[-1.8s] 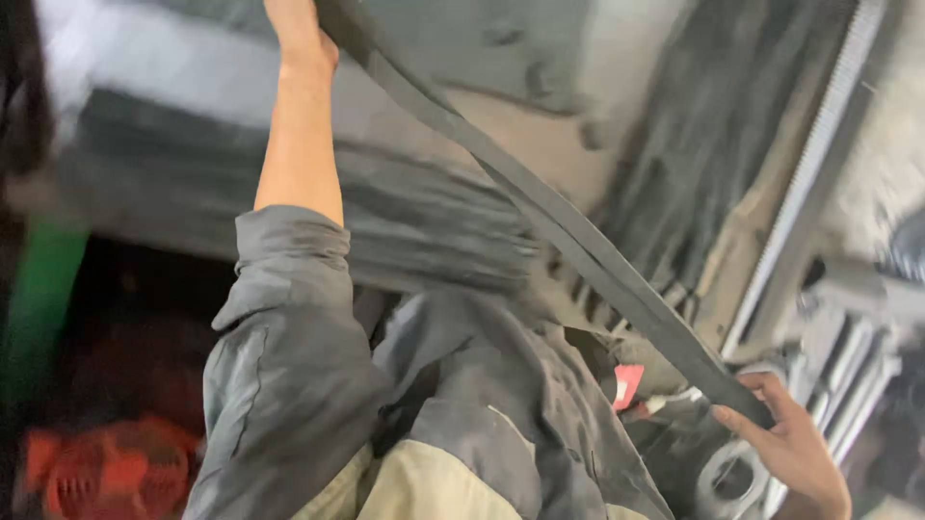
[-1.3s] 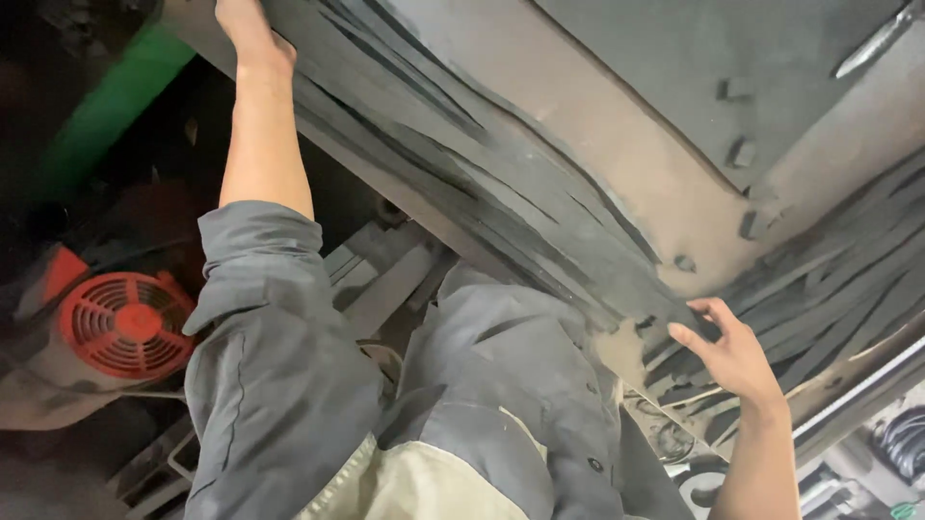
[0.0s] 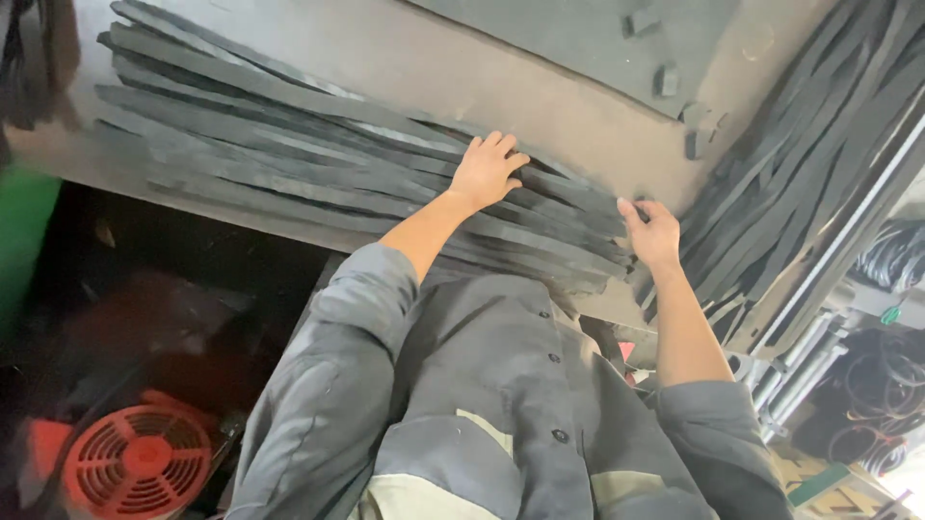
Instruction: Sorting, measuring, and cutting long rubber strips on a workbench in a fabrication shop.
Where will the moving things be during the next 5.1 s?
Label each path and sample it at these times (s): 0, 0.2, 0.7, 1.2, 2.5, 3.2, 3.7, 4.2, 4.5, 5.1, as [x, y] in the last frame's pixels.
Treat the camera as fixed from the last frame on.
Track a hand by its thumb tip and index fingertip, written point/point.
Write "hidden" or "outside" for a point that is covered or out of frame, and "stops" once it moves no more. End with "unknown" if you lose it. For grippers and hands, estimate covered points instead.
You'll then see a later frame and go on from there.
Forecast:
bunch of long dark rubber strips: [361, 116] [368, 105] [369, 118] [381, 118] [478, 163] [478, 163] [478, 163] hidden hidden hidden
long dark rubber strip: hidden hidden hidden hidden hidden outside outside outside outside [897, 296]
left hand: [520, 186]/[526, 162] [526, 178]/[525, 165] [451, 129]/[449, 122] [165, 218]/[149, 200] [541, 157]/[522, 148] [752, 311]/[722, 300] [759, 328]/[754, 310] [807, 275]/[782, 292] outside [892, 237]/[877, 231]
right hand: [620, 205]/[635, 205] [627, 194]/[636, 204] [614, 213]/[627, 209] [599, 207]/[602, 188] [705, 282]/[728, 282] [742, 333]/[757, 330] [755, 319]/[753, 319] [814, 321]/[790, 325] outside/[916, 403] [685, 421]/[685, 422]

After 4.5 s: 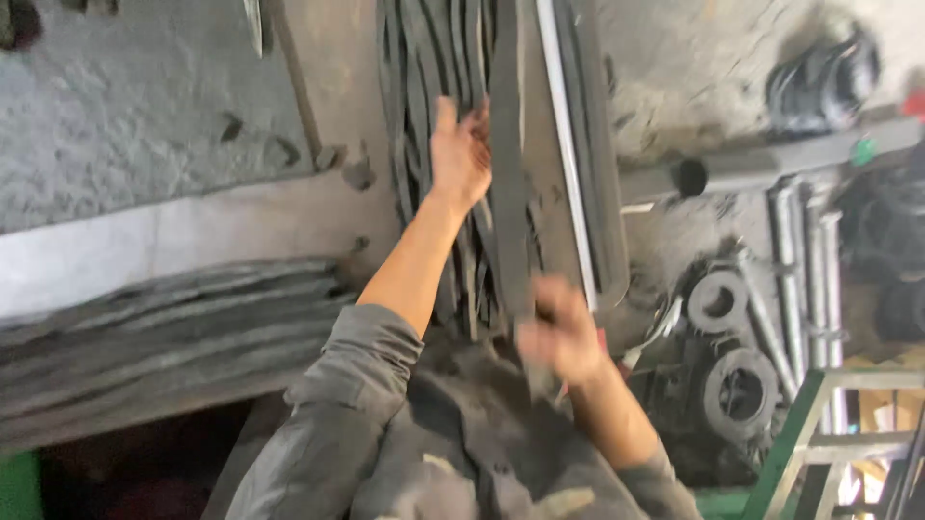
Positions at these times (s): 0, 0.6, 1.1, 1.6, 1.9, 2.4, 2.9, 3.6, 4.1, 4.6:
long dark rubber strip: [506, 130] [446, 202] [455, 209] [495, 189] [540, 183] [623, 220] [639, 357] hidden hidden hidden
left hand: [451, 100]/[499, 108] [430, 142]/[451, 138] [451, 138]/[456, 107] [465, 92]/[449, 69] [474, 78]/[476, 43] [601, 182]/[587, 158] [596, 356]/[625, 361] [484, 262]/[479, 265] unknown
right hand: [520, 339]/[509, 312] [523, 409]/[535, 410] [557, 438]/[558, 443] [652, 403]/[652, 409] [688, 366]/[692, 368] [699, 333]/[680, 328] [610, 360]/[596, 356] [754, 210]/[728, 217] outside [640, 246]/[630, 250]

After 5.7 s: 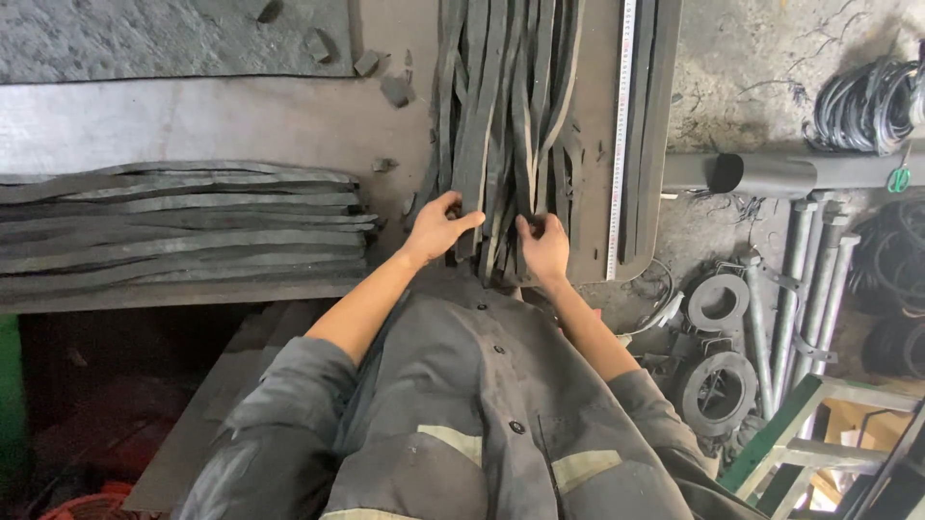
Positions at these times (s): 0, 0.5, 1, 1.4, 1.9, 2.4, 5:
bunch of long dark rubber strips: [490, 65] [510, 37] [541, 33] [556, 38] [531, 39] [524, 50] outside
left hand: [480, 219]/[461, 203] [520, 233]/[506, 215] [494, 241]/[484, 243] [486, 189]/[463, 179] [462, 212]/[447, 209] [505, 197]/[499, 193] outside
right hand: [520, 223]/[536, 224] [532, 184]/[507, 192] [581, 182]/[573, 186] [574, 163]/[560, 184] [559, 149]/[549, 175] [525, 184]/[522, 200] unknown

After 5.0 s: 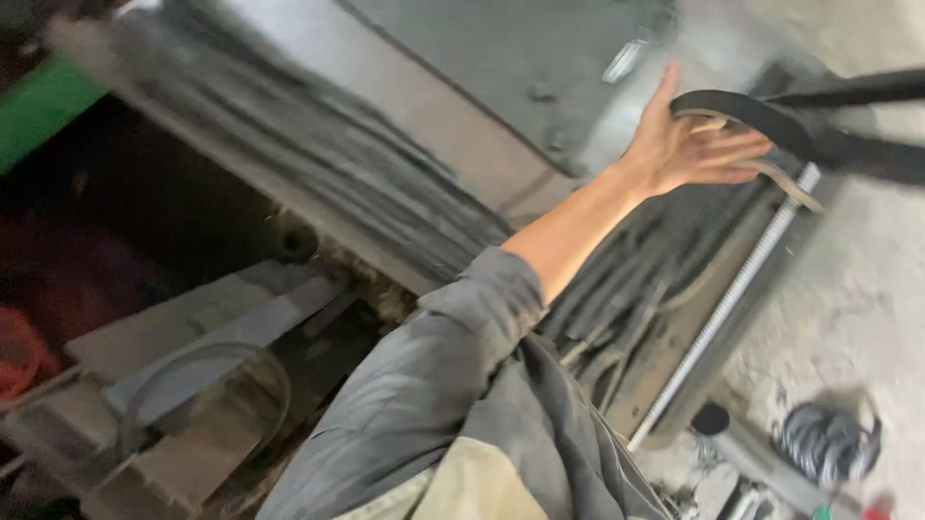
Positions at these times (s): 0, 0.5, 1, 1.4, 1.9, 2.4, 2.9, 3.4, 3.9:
bunch of long dark rubber strips: [802, 133] [438, 156] [328, 138] [345, 141] [305, 150] [305, 150] hidden hidden hidden

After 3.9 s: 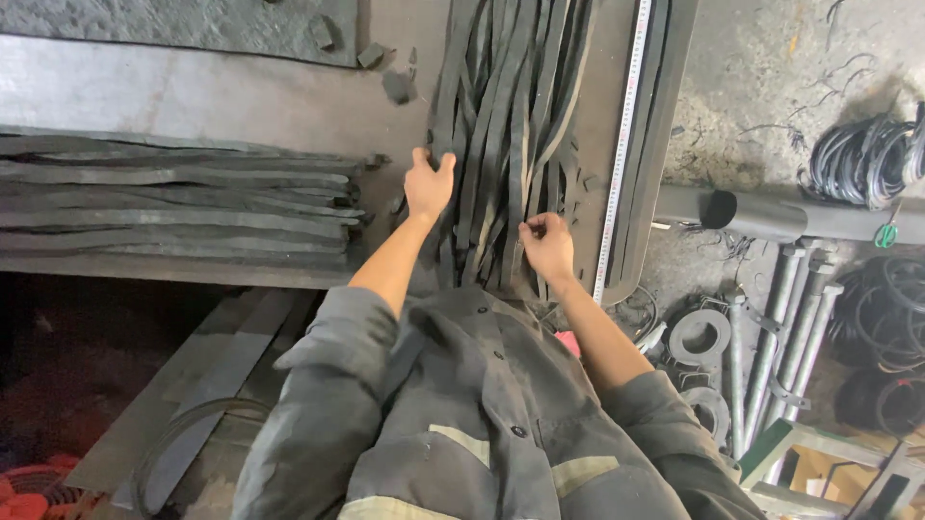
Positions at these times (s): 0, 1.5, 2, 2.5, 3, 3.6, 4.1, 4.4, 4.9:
long dark rubber strip: [451, 72] [392, 135] [161, 180] [23, 224] [84, 211] stops
bunch of long dark rubber strips: hidden hidden hidden hidden hidden [467, 112] [445, 78] [441, 117] [435, 165]
left hand: [450, 157]/[427, 155] outside outside outside outside [375, 223]/[374, 221] [429, 138]/[457, 154] [427, 4]/[496, 28] [395, 70]/[423, 82]
right hand: [519, 226]/[531, 226] [580, 389]/[588, 381] [508, 250]/[518, 257] [307, 234]/[324, 238] [336, 243]/[355, 241] [423, 242]/[464, 230] [425, 235]/[451, 203] [453, 389]/[483, 316] [571, 415]/[583, 389]

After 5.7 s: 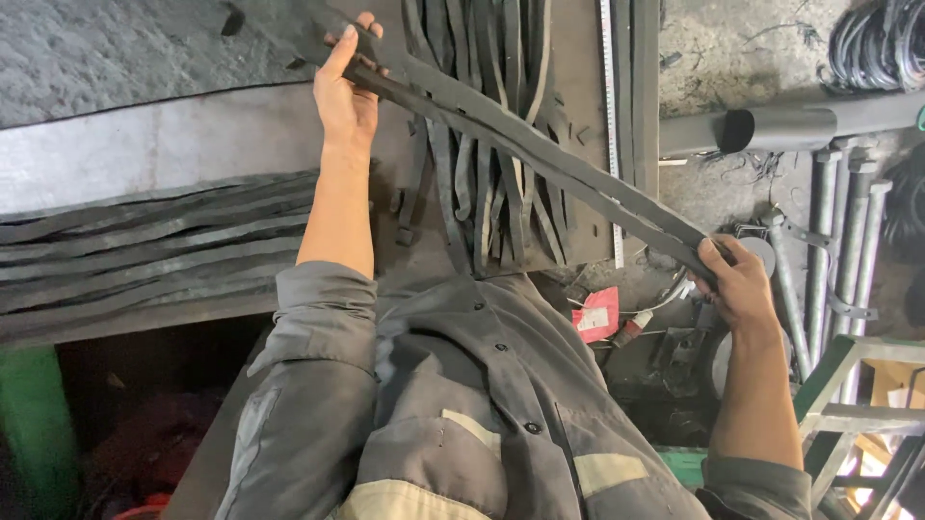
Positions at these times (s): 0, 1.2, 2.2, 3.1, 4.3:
bunch of long dark rubber strips: [470, 113] [360, 216] [87, 311] [72, 294] [182, 300]
left hand: [347, 32]/[351, 23] [92, 144]/[114, 119] outside [129, 291]/[100, 284] [473, 231]/[469, 229]
right hand: [703, 241]/[694, 243] [578, 212]/[568, 214] [332, 219]/[351, 209] [319, 225]/[339, 210] [521, 224]/[544, 214]

